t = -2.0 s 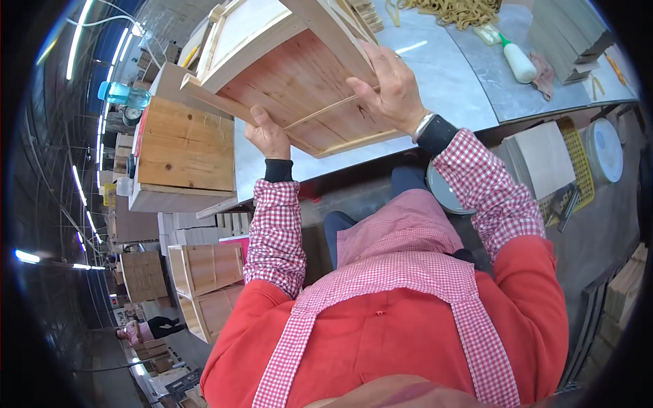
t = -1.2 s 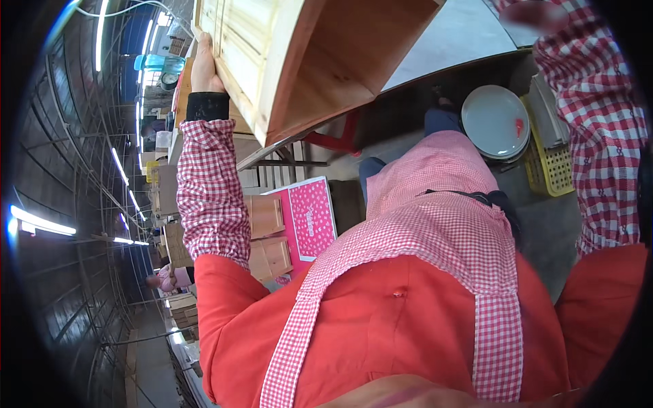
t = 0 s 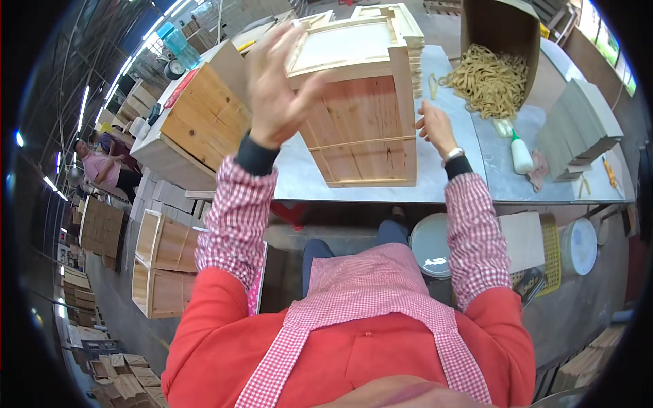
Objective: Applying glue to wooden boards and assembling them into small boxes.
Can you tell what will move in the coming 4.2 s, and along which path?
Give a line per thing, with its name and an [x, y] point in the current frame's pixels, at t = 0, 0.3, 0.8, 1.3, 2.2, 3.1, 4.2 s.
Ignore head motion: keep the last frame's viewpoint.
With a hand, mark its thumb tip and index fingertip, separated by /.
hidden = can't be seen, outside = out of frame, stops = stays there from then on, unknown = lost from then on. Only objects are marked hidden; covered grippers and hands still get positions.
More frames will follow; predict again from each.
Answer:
wooden box: [355, 107] [363, 109] [366, 113] [342, 130] [358, 107] [352, 77] [358, 90]
tan rubber band: hidden hidden hidden hidden hidden [348, 96] [349, 50]
left hand: [319, 69]/[301, 27] [406, 58]/[408, 46] [404, 64]/[406, 53] [297, 33]/[294, 23] [330, 112]/[332, 122] [283, 102]/[282, 87] [308, 51]/[325, 58]
right hand: [421, 103]/[417, 113] [409, 106]/[411, 120] [407, 64]/[411, 74] [405, 43]/[406, 40] [441, 48]/[439, 50] [421, 83]/[422, 88] [397, 35]/[403, 44]

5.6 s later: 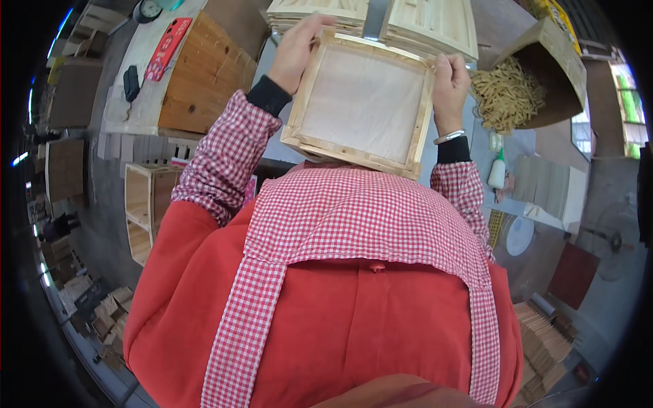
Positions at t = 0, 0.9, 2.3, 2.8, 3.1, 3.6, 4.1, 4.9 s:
wooden box: [362, 104] [368, 102] [365, 102] [365, 102] [365, 102] [365, 102] [367, 102] [350, 114]
tan rubber band: hidden [471, 83] [462, 108] [376, 74] [372, 33] [366, 122] [368, 141] hidden
left hand: [313, 21]/[334, 27] [307, 13]/[324, 31] [396, 60]/[396, 4] [329, 75]/[318, 65] [291, 42]/[280, 41] [285, 143]/[283, 126] [288, 138]/[287, 134] [400, 154]/[392, 139]
right hand: [441, 59]/[441, 70] [438, 51]/[436, 55] [487, 78]/[497, 83] [426, 113]/[452, 108] [455, 64]/[474, 72] [441, 167]/[464, 154] [428, 163]/[447, 164] [457, 133]/[459, 95]

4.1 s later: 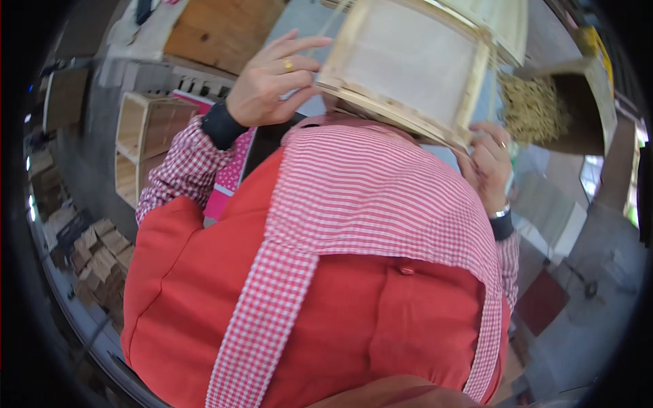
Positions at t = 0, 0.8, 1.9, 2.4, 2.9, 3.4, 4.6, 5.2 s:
wooden box: [406, 69] [383, 77] [400, 71] [407, 75] [399, 76] [402, 68] [398, 66] [390, 67]
left hand: [309, 87]/[309, 82] [426, 133]/[425, 116] outside [412, 11]/outside [358, 56]/[362, 57] outside [345, 25]/[352, 21] outside
right hand: [453, 151]/[472, 159] [493, 131]/[502, 93] [399, 144]/[399, 147] [351, 66]/[369, 73] [365, 74]/[380, 78] [418, 137]/[401, 137] [460, 82]/[468, 66] [481, 33]/[476, 39]

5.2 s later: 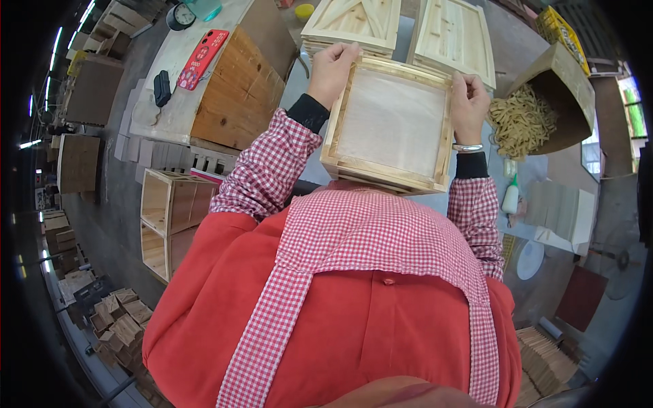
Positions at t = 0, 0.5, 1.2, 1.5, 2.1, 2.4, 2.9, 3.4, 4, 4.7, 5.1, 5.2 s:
wooden box: [391, 126] [395, 123] [391, 128] [434, 158] [441, 123] [420, 133] [422, 135] [429, 121] [423, 121] [416, 125] [406, 123] [406, 123]
tan rubber band: hidden hidden hidden hidden hidden hidden hidden [361, 99] [364, 102] [385, 119] [375, 100] [379, 99]
left hand: [357, 46]/[363, 53] [352, 47]/[361, 53] [335, 122]/[352, 127] [398, 108]/[417, 121] [364, 88]/[388, 86] [338, 101]/[358, 97] [348, 119]/[349, 120] [356, 110]/[359, 114] [361, 112]/[364, 116] [393, 81]/[393, 93] [385, 50]/[387, 54] [389, 46]/[390, 51]
right hand: [456, 75]/[454, 81] [458, 74]/[457, 84] [415, 168]/[420, 157] [472, 192]/[471, 182] [485, 188]/[482, 168] [478, 184]/[474, 176] [367, 152]/[362, 132] [359, 149]/[365, 111] [360, 154]/[364, 118] [364, 161]/[373, 123] [350, 162]/[349, 122] [352, 164]/[351, 123]

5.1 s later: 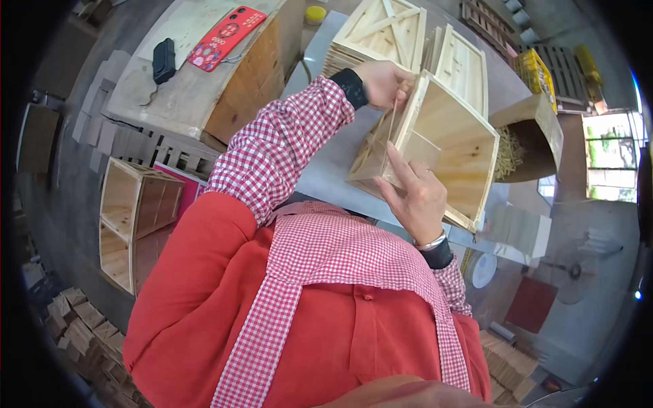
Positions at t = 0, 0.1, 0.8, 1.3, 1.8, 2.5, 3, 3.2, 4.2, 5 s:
wooden box: [434, 151] [433, 151] [431, 146] [433, 140] [428, 140] [419, 131] [414, 130] [414, 130] [424, 140] [428, 141]
left hand: [411, 77]/[413, 82] [414, 73]/[415, 78] [427, 73]/[419, 80] [423, 69]/[409, 72] [429, 72]/[415, 62] [484, 144]/[477, 119] [483, 143]/[476, 127] [484, 143]/[476, 126] [484, 144]/[478, 125] [462, 220]/[465, 204]
right hand: [383, 180]/[394, 145] [385, 182]/[395, 147] [388, 176]/[396, 142] [384, 173]/[393, 139] [492, 166]/[495, 158] [470, 139]/[460, 134] [476, 126]/[471, 121] [480, 125]/[476, 117] [475, 178]/[472, 168] [468, 173]/[465, 160]

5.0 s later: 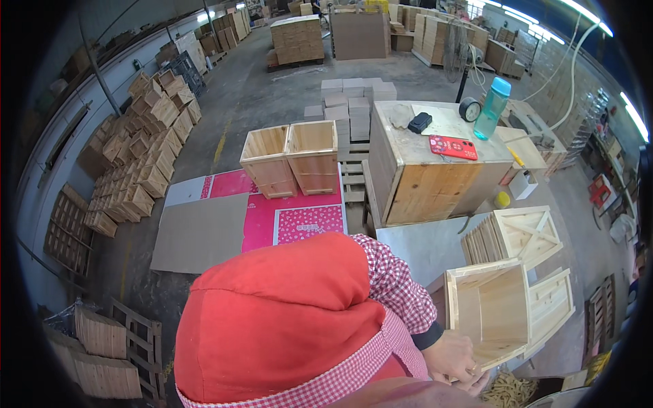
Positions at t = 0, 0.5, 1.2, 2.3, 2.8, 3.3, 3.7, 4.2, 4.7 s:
left hand: [445, 384]/[461, 374] [446, 385]/[460, 376] [444, 383]/[462, 376] [464, 405]/[471, 392] [476, 399]/[485, 387] [507, 359]/[520, 345] [505, 359]/[522, 342] [509, 357]/[525, 339] [498, 358]/[502, 348]
right hand: [480, 375]/[488, 367] [473, 378]/[477, 372] [476, 380]/[478, 375] [451, 376]/[449, 378] [471, 381]/[469, 379] [527, 353]/[526, 346] [530, 344]/[527, 338] stops

